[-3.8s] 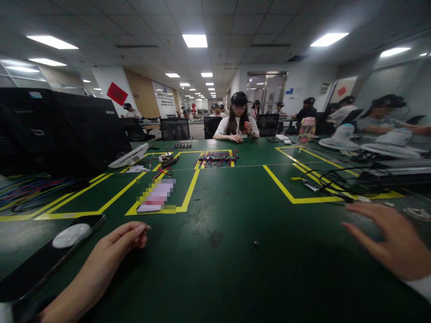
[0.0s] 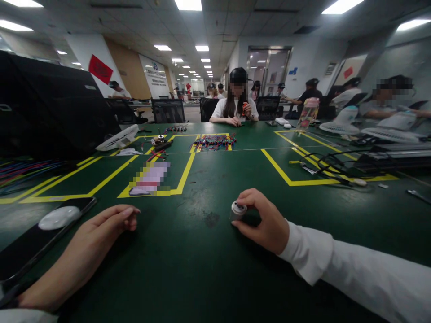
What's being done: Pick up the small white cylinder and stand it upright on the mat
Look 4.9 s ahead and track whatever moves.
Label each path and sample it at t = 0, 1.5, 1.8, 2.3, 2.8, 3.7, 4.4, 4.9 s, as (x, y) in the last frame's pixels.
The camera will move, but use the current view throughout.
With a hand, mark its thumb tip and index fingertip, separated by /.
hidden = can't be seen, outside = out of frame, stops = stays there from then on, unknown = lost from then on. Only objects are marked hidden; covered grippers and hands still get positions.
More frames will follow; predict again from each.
small white cylinder: (238, 213) (236, 212) (236, 212) (328, 182) (401, 196) (401, 196) (401, 196) (360, 189)
right hand: (239, 223)/(239, 205) (251, 222)/(247, 218) (247, 216)/(242, 189) (325, 184)/(332, 170) (362, 196)/(372, 180) unknown

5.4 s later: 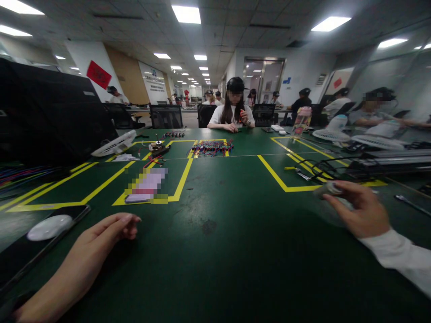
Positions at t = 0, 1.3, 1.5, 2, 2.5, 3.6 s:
small white cylinder: (327, 191) (235, 220) stops
right hand: (327, 198)/(334, 182) (238, 212)/(236, 206) (234, 214)/(231, 209) (245, 226)/(243, 222) (245, 232)/(245, 215) unknown

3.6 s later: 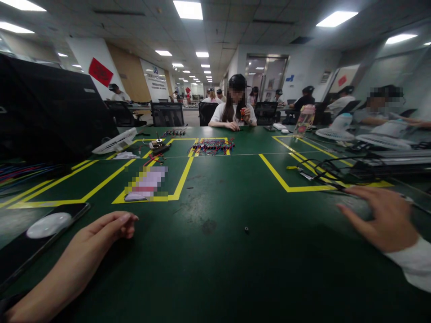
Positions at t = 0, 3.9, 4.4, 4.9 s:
small white cylinder: (235, 221) (235, 221) (291, 206) (323, 198)

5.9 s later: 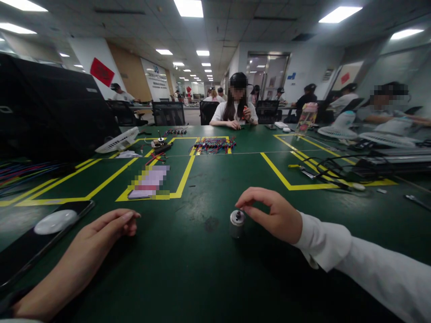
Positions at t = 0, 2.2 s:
tiny dark metal gear: (238, 212) (252, 228)
right hand: (246, 209)/(239, 208) (348, 204)/(353, 186)

